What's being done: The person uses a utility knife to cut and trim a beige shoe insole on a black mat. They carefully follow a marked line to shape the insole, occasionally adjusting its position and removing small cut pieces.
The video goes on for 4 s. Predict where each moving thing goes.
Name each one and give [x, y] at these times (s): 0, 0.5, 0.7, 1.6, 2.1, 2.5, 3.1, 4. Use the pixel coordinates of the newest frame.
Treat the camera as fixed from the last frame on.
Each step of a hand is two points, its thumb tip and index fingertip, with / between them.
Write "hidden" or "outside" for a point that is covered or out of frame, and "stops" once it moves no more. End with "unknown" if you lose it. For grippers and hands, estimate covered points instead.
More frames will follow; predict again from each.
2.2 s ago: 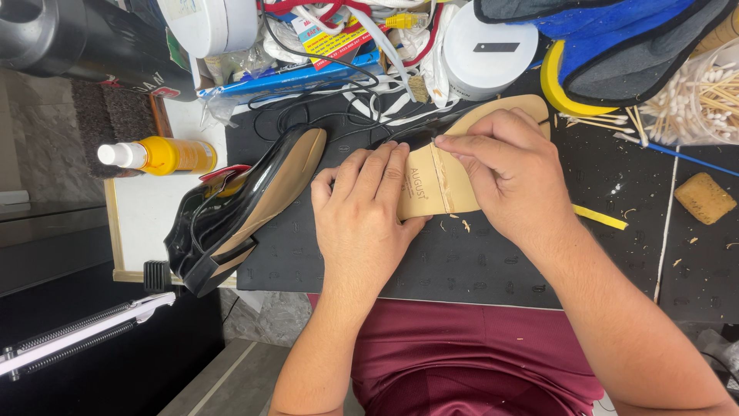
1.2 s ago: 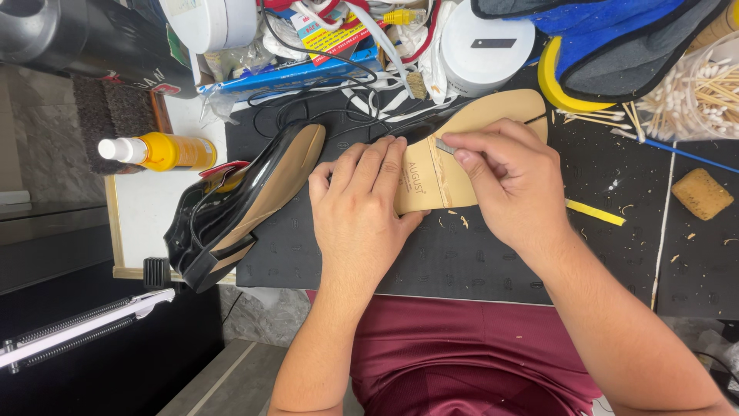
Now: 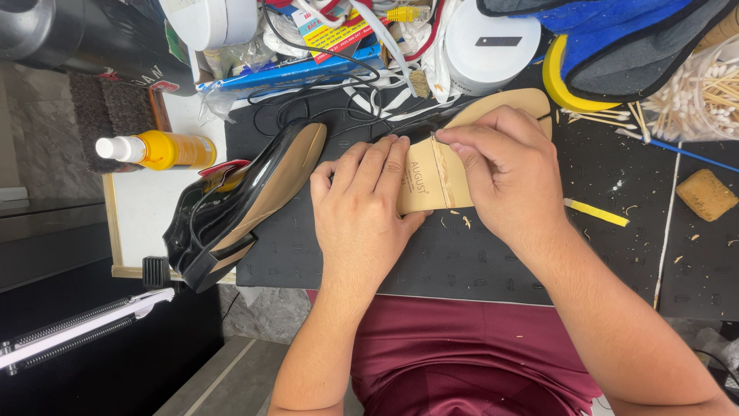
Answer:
bare metal blade: [439, 135] [439, 144] [440, 147] [446, 161] [440, 155] [442, 158] [445, 179] [445, 163]
right hand: [463, 143]/[444, 133] [464, 155]/[442, 144] [463, 158]/[443, 145] [462, 166]/[450, 154] [462, 170]/[443, 152] [461, 175]/[445, 156] [464, 188]/[451, 174] [465, 178]/[448, 162]

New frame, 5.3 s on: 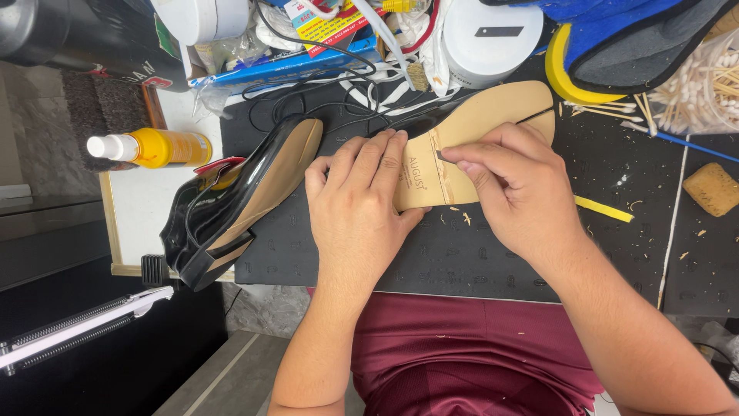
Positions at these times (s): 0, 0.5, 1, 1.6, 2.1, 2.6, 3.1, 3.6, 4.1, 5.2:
bare metal blade: [445, 156] [441, 160] [443, 165] [444, 157] [443, 169] [445, 164] [441, 167] [444, 170] [454, 185] [447, 176]
right hand: [468, 163]/[450, 149] [462, 171]/[446, 157] [464, 180]/[448, 164] [466, 166]/[451, 153] [467, 176]/[448, 164] [465, 171]/[449, 158] [463, 181]/[446, 165] [465, 186]/[449, 169] [471, 197]/[457, 180] [468, 187]/[452, 174]

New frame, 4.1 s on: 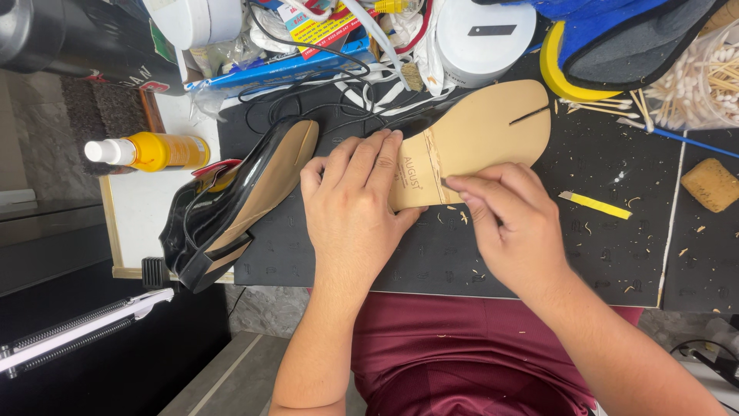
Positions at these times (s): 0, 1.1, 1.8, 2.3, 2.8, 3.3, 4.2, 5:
bare metal blade: [449, 184] [443, 175] [449, 196] [453, 217] [496, 215] [494, 216] [494, 216] hidden
yellow utility knife: [596, 205] [596, 205] [596, 205] [596, 205] [596, 205] [597, 207] [467, 168] [458, 172]
left hand: [415, 211]/[395, 133] [414, 211]/[394, 134] [415, 210]/[395, 135] [416, 208]/[393, 131] [430, 213]/[437, 190] [415, 213]/[413, 131] [418, 207]/[408, 127] [419, 204]/[410, 123]
right hand: [467, 196]/[452, 179] [464, 186]/[447, 173] [467, 209]/[453, 193] [467, 230]/[459, 213] [507, 223]/[509, 204] [577, 227]/[589, 205] [477, 169]/[461, 155] [464, 178]/[447, 162]

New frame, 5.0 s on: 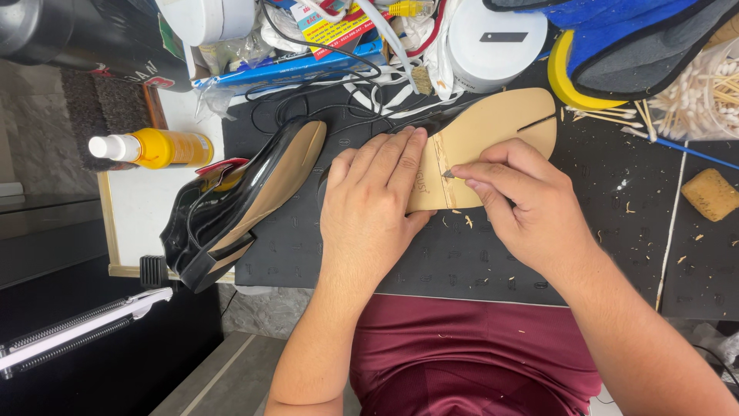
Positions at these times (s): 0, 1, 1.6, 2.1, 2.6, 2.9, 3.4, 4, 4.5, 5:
black split-toe shoe with beige sole: [448, 166] [449, 165] [450, 164] [449, 165] [449, 164] [450, 165] [449, 165] [448, 166] [444, 169] [441, 181]
yellow utility knife: [469, 178] [470, 178] [473, 189] [472, 179] [475, 182] [472, 185] [474, 189] [523, 171] [583, 144] [604, 157]
left hand: [426, 208]/[420, 127] [426, 208]/[421, 125] [425, 210]/[423, 125] [422, 209]/[422, 125] [423, 208]/[423, 124] [423, 209]/[423, 126] [423, 207]/[422, 126] [432, 201]/[453, 167] [405, 220]/[411, 127] [395, 230]/[420, 138]
right hand: [472, 183]/[456, 167] [472, 183]/[458, 168] [477, 196]/[460, 181] [475, 186]/[460, 170] [480, 188]/[464, 174] [475, 187]/[459, 174] [477, 198]/[459, 182] [514, 171]/[511, 157] [586, 144]/[583, 146] [614, 161]/[607, 160]

